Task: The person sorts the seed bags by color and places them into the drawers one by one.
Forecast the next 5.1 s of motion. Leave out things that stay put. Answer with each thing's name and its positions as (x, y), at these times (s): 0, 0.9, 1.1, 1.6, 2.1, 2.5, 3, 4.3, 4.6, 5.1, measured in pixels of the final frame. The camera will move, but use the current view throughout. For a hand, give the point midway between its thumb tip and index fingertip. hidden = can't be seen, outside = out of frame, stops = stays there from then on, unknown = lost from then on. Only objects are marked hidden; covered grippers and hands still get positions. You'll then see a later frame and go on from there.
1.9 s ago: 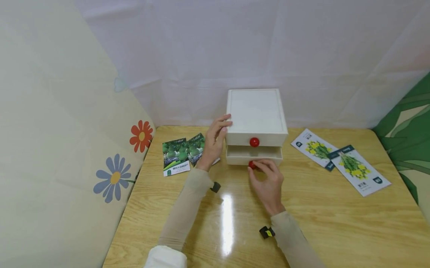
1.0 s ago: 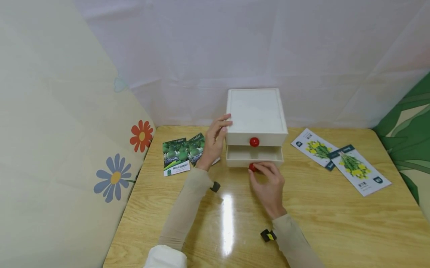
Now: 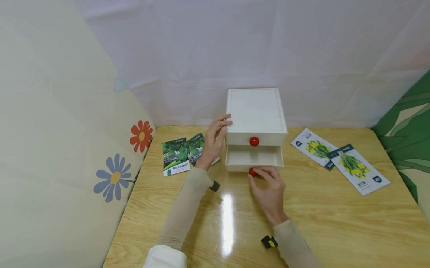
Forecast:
left hand: (231, 125) (230, 125) (230, 125) (230, 125) (230, 125) (230, 125) (230, 125) (230, 125) (230, 125) (223, 131)
right hand: (254, 174) (255, 179) (255, 180) (255, 183) (255, 185) (255, 186) (254, 188) (255, 192) (252, 194) (240, 201)

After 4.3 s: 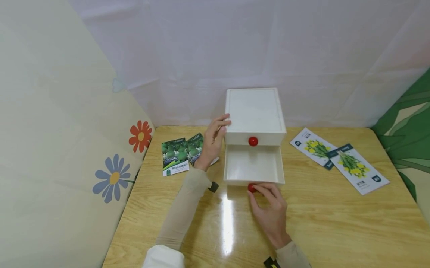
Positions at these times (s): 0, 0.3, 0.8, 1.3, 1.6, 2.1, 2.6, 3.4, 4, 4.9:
green seed packet: (175, 157) (175, 157) (175, 157) (175, 157) (175, 157) (175, 157) (175, 157) (178, 157) (179, 157) (182, 161)
left hand: (229, 125) (228, 125) (222, 131) (205, 139) (195, 143) (185, 145) (178, 146) (174, 144) (174, 146) (171, 149)
right hand: (254, 192) (251, 194) (239, 201) (223, 203) (216, 203) (206, 203) (204, 199) (190, 190) (182, 185) (183, 186)

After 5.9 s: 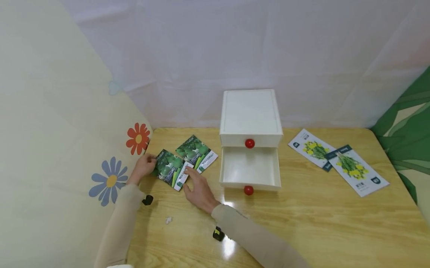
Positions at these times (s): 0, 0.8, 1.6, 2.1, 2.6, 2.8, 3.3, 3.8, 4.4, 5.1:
green seed packet: (172, 170) (170, 177) (167, 184) (161, 184) (164, 186) (168, 187) (182, 186) (200, 186) (213, 184) (224, 183)
left hand: (155, 159) (151, 170) (146, 176) (139, 178) (141, 179) (143, 180) (157, 184) (173, 184) (186, 182) (198, 180)
right hand: (184, 179) (189, 174) (186, 186) (184, 187) (189, 187) (194, 188) (210, 186) (229, 185) (243, 182) (254, 178)

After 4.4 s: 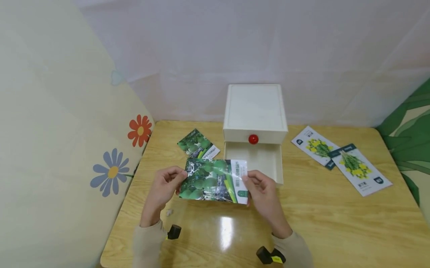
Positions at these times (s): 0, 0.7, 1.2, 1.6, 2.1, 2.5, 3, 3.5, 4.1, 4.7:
green seed packet: (215, 180) (226, 179) (231, 178) (238, 176) (243, 173) (249, 170) (253, 167) (253, 165) (253, 160) (252, 156)
left hand: (188, 177) (199, 175) (205, 174) (212, 172) (218, 170) (222, 169) (226, 175) (227, 173) (228, 168) (228, 165)
right hand: (245, 178) (256, 175) (262, 176) (268, 177) (274, 183) (279, 180) (283, 177) (284, 175) (283, 170) (281, 166)

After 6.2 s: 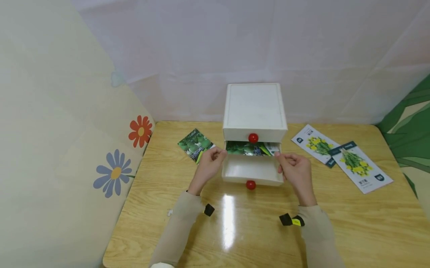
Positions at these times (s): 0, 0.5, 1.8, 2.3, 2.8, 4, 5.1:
left hand: (228, 154) (228, 154) (207, 154) (201, 152) (199, 149) (192, 137) (191, 136)
right hand: (280, 154) (280, 156) (253, 179) (230, 188) (212, 195) (201, 177) (203, 168)

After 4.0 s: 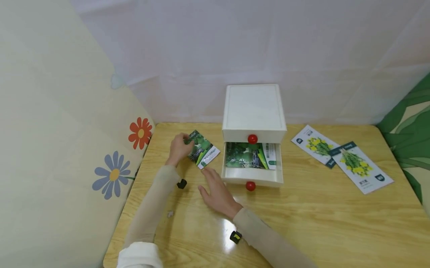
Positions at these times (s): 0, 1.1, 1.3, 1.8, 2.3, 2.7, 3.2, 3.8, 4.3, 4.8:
green seed packet: (201, 148) (201, 149) (201, 150) (198, 152) (194, 157) (190, 160) (183, 164) (178, 167) stops
left hand: (192, 139) (191, 138) (190, 138) (182, 143) (175, 150) (171, 154) (164, 159) (159, 160) stops
right hand: (201, 179) (203, 169) (203, 168) (206, 164) (207, 164) (205, 166) (200, 169) (195, 173) (193, 174) (198, 174)

